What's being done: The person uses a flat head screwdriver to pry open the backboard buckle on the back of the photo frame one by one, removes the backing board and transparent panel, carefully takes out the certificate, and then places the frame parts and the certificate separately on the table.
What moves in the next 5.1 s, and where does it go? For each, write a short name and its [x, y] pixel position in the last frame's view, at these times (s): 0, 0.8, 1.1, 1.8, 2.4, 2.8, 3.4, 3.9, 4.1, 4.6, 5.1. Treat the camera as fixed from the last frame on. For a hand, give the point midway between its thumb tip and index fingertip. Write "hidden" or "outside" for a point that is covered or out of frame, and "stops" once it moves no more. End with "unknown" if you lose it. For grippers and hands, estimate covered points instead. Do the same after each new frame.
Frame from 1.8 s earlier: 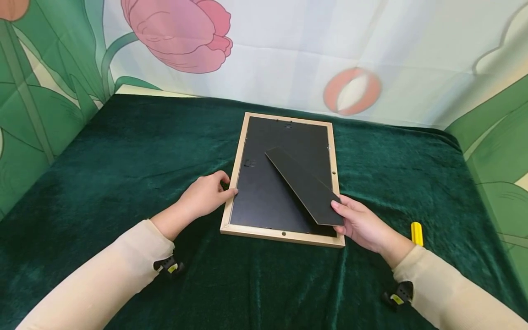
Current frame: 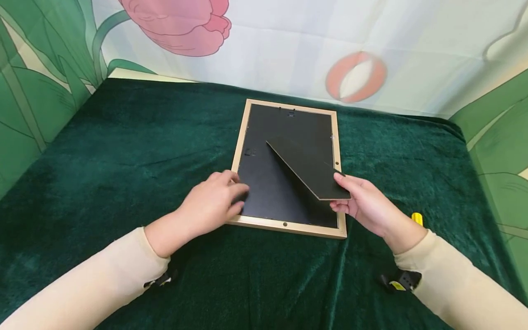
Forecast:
left hand: [250, 195] [267, 220] [270, 218] [237, 192] [239, 191] [246, 190] [234, 191] [233, 183] [237, 187] [236, 193] unknown
right hand: [320, 180] [307, 225] [304, 223] [330, 163] [328, 171] [320, 188] [328, 170] [323, 199] [328, 210] [332, 207] unknown

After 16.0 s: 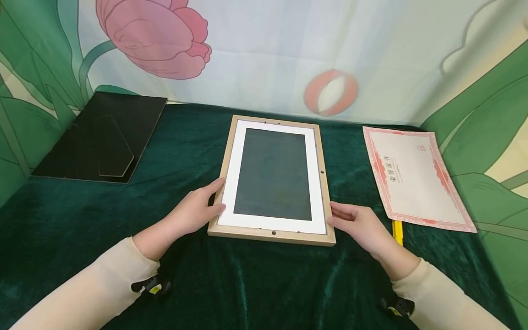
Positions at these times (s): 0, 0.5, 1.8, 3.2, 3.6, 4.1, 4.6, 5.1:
wooden photo frame: [274, 176] [280, 188] [278, 195] stops
white mat border: [274, 174] [280, 187] [279, 192] [176, 142] stops
transparent panel: [274, 175] [280, 187] [278, 195] stops
left hand: [228, 189] [233, 211] [256, 240] [153, 185] [155, 185] [156, 183] [235, 221] [227, 203]
right hand: [323, 207] [333, 224] [332, 233] [333, 234] [333, 234] [333, 234] [332, 232] [332, 226]

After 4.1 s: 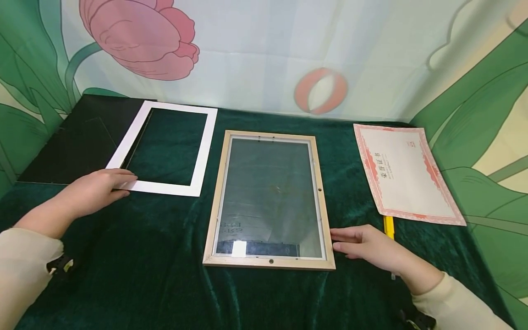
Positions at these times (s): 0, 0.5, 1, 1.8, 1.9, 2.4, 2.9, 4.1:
wooden photo frame: [270, 194] [270, 194] [270, 194] [265, 190] [265, 190] [262, 193] [254, 186] [221, 188]
transparent panel: [270, 194] [270, 194] [270, 194] [266, 189] [267, 189] [267, 193] [292, 189] [321, 167]
left hand: [146, 186] [225, 222] [217, 204] [222, 189] [223, 190] [215, 196] [206, 189] [169, 190]
right hand: [325, 232] [324, 230] [324, 223] [317, 222] [316, 222] [315, 224] [342, 217] [354, 190]

